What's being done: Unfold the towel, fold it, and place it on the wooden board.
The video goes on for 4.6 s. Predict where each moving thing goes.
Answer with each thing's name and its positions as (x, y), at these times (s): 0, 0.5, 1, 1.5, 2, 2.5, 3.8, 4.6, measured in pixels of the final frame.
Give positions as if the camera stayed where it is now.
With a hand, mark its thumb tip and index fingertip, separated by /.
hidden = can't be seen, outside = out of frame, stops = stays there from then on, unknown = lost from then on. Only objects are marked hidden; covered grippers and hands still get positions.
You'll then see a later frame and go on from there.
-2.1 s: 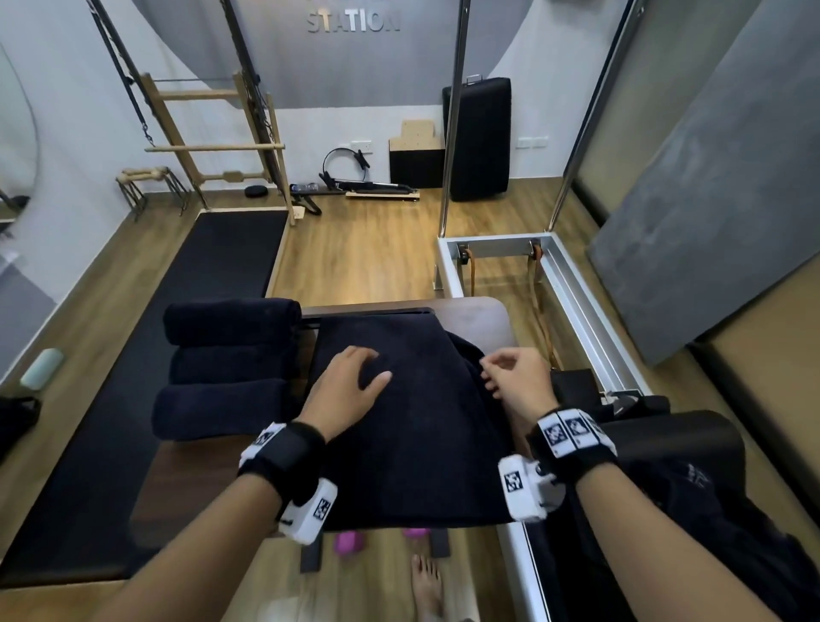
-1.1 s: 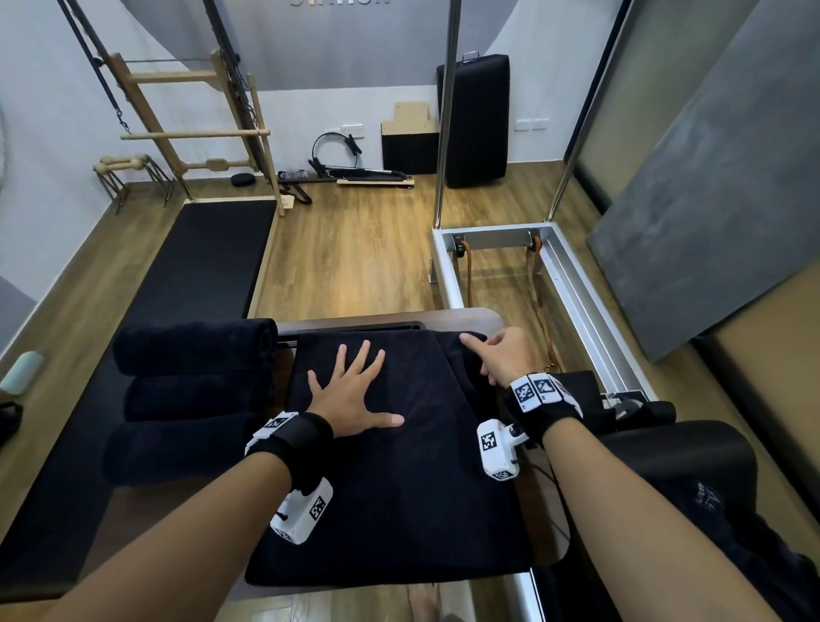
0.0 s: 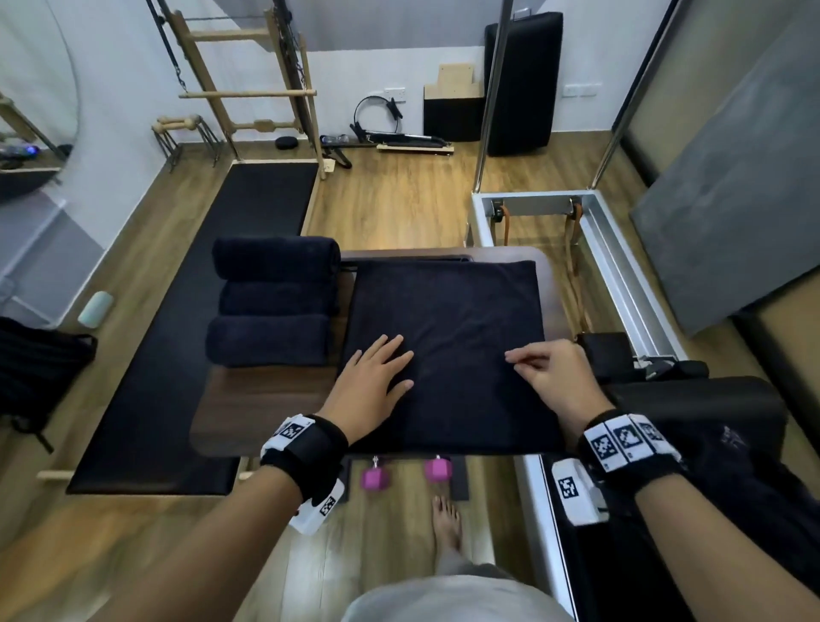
dark navy towel with white logo: (446, 357) (443, 363) (446, 383) (447, 338) (448, 337) (449, 358) (446, 366) (447, 365)
left hand: (411, 380)/(410, 350) (353, 451)/(382, 413) (360, 390)/(364, 388) (375, 285)/(378, 287) (426, 322)/(420, 329) (427, 355)/(420, 341) (411, 433)/(415, 432) (418, 407)/(395, 410)
right hand: (517, 368)/(508, 363) (543, 461)/(515, 412) (551, 411)/(544, 402) (533, 299)/(534, 297) (537, 307)/(525, 309) (528, 395)/(507, 408) (482, 447)/(466, 427) (469, 443)/(470, 426)

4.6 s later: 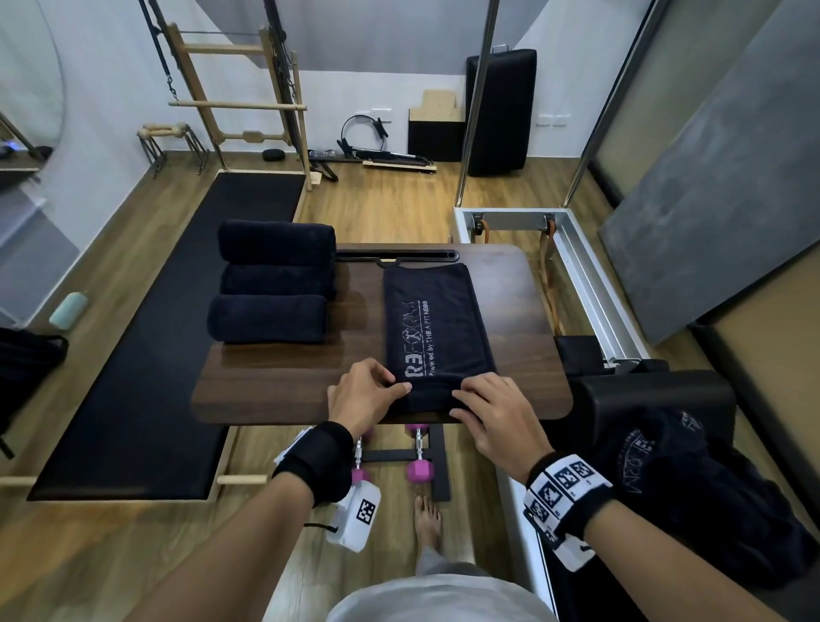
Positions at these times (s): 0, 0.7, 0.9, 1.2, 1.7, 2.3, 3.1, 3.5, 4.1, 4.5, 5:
dark navy towel with white logo: (437, 340) (438, 337) (436, 326) (436, 324) (438, 324) (439, 316) (439, 306) (434, 295) (444, 276) (447, 275) (390, 253)
left hand: (410, 378)/(388, 382) (441, 387)/(425, 375) (425, 354)/(416, 363) (422, 345)/(410, 367) (430, 372)/(420, 348) (415, 324)/(412, 338) (418, 310)/(416, 311) (415, 291)/(413, 272) (415, 256)/(399, 272) (413, 257)/(397, 271) (352, 225)/(341, 234)
right hand: (457, 409)/(457, 394) (461, 374)/(455, 372) (451, 371)/(464, 347) (462, 387)/(458, 359) (466, 356)/(455, 347) (449, 353)/(447, 330) (439, 343)/(447, 310) (446, 299)/(442, 286) (474, 257)/(483, 276) (476, 259)/(478, 272) (428, 250)/(423, 262)

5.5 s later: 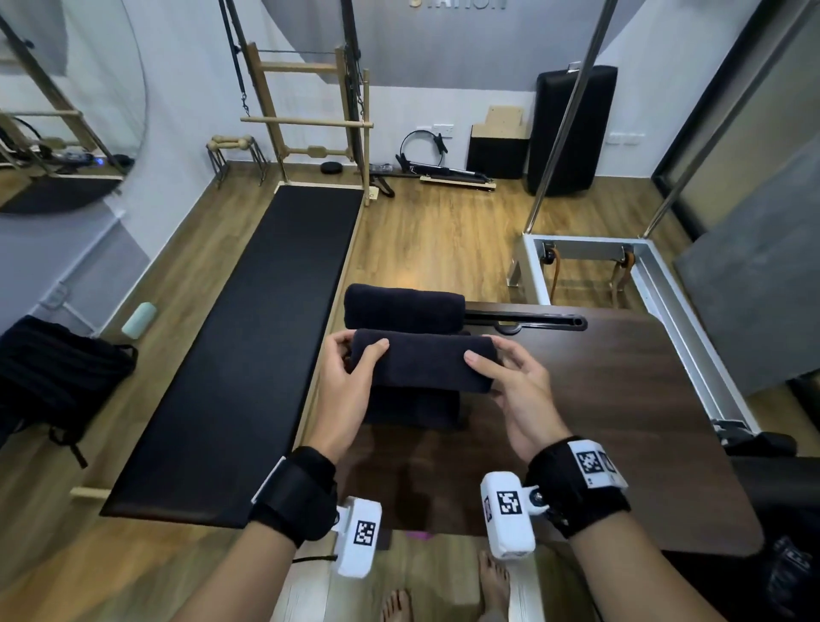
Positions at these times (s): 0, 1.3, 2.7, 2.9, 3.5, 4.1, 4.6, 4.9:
dark navy towel with white logo: (424, 360) (397, 351) hidden hidden hidden hidden (399, 351) (399, 351)
left hand: (379, 340)/(364, 334) (342, 345)/(357, 337) outside outside outside outside outside outside
right hand: (468, 357)/(481, 338) (450, 348)/(452, 338) outside outside outside outside outside outside

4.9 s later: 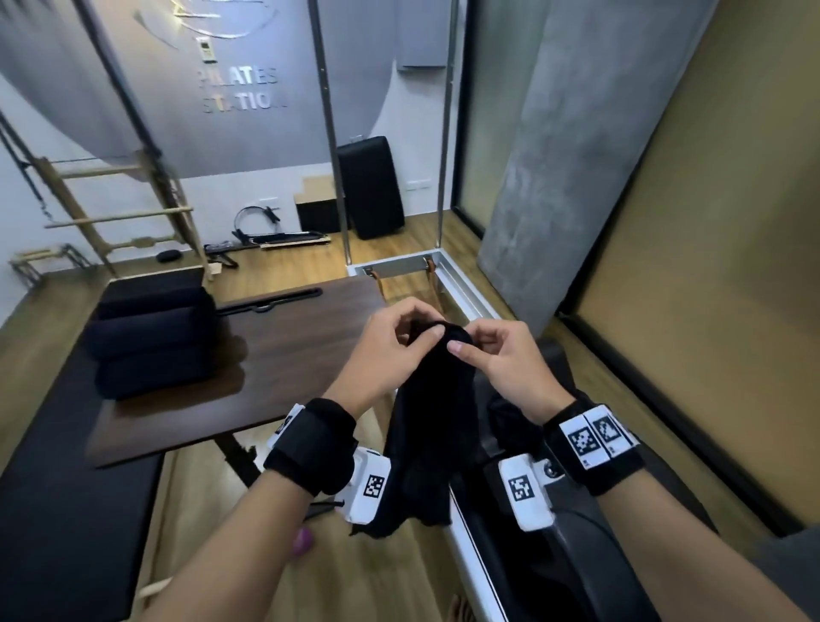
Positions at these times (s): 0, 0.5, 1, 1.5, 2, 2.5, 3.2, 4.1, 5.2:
dark navy towel with white logo: (425, 430) (346, 465) (326, 470) (313, 445) (302, 391) (314, 340) (318, 352) (318, 364) (312, 358)
left hand: (438, 328)/(442, 326) (292, 341)/(294, 343) (201, 384)/(187, 401) (157, 374)/(156, 368) (182, 308)/(184, 308) (227, 283)/(229, 283) (253, 299)/(255, 301) (255, 390)/(251, 396) (255, 379)/(249, 381)
right hand: (450, 345)/(457, 355) (426, 439)/(442, 436) (433, 356)/(452, 369) (424, 326)/(431, 331) (379, 276)/(381, 281) (363, 264)/(363, 268) (355, 283)/(356, 279) (379, 367)/(383, 368) (372, 358)/(381, 359)

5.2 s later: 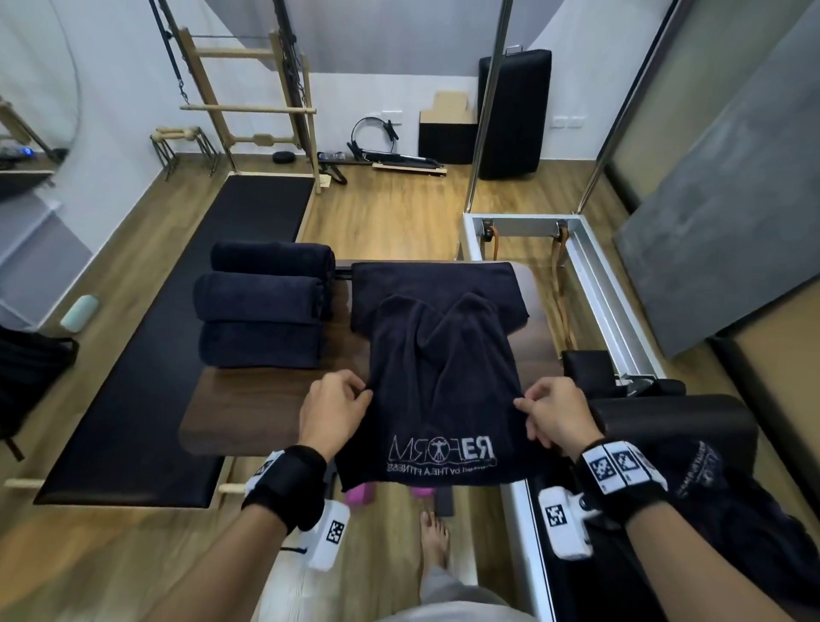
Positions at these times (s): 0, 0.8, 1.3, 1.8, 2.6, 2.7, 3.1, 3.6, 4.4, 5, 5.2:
dark navy towel with white logo: (438, 372) (445, 364) (446, 354) (452, 320) (447, 323) (447, 324) (449, 316) (465, 267) (468, 294) (459, 289) (454, 277)
left hand: (370, 390)/(362, 392) (406, 483)/(390, 423) (367, 408)/(373, 407) (361, 299)/(367, 300) (366, 266)/(369, 273) (367, 266)/(370, 274) (371, 251)/(372, 257) (377, 216)/(351, 191) (337, 201)/(317, 176) (317, 168)/(303, 159) (312, 161)/(303, 169)
right hand: (519, 400)/(532, 407) (508, 440)/(517, 421) (515, 468)/(518, 431) (559, 329)/(553, 318) (504, 271)/(504, 265) (502, 271)/(499, 261) (510, 260)/(512, 261) (570, 213)/(570, 198) (648, 194)/(643, 202) (648, 179)/(649, 182) (636, 160)/(636, 162)

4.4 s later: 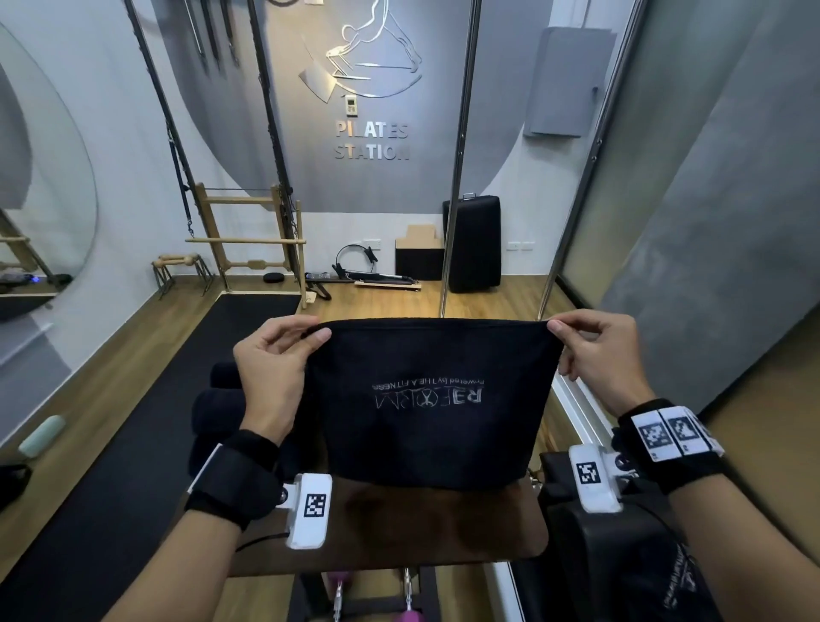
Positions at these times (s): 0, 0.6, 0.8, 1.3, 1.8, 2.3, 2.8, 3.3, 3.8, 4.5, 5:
dark navy towel with white logo: (430, 401) (423, 398) (419, 388) (430, 363) (429, 417) (425, 408) (422, 453) (421, 441) (412, 442) (409, 462) (407, 473)
left hand: (327, 333)/(313, 317) (314, 312)/(305, 306) (310, 306)/(303, 312) (295, 306)/(294, 302) (314, 322)/(317, 324) (318, 436)/(323, 434) (323, 429)/(327, 441) (345, 394)/(341, 393) (421, 448)/(413, 448) (408, 497)/(404, 461) (357, 596)/(383, 546)
right hand: (553, 323)/(549, 328) (550, 313)/(550, 315) (540, 300)/(540, 302) (568, 290)/(573, 278) (550, 316)/(547, 322) (537, 430)/(533, 434) (522, 433)/(518, 440) (487, 392)/(489, 394) (484, 421)/(473, 424) (448, 549)/(431, 540) (430, 586)/(431, 549)

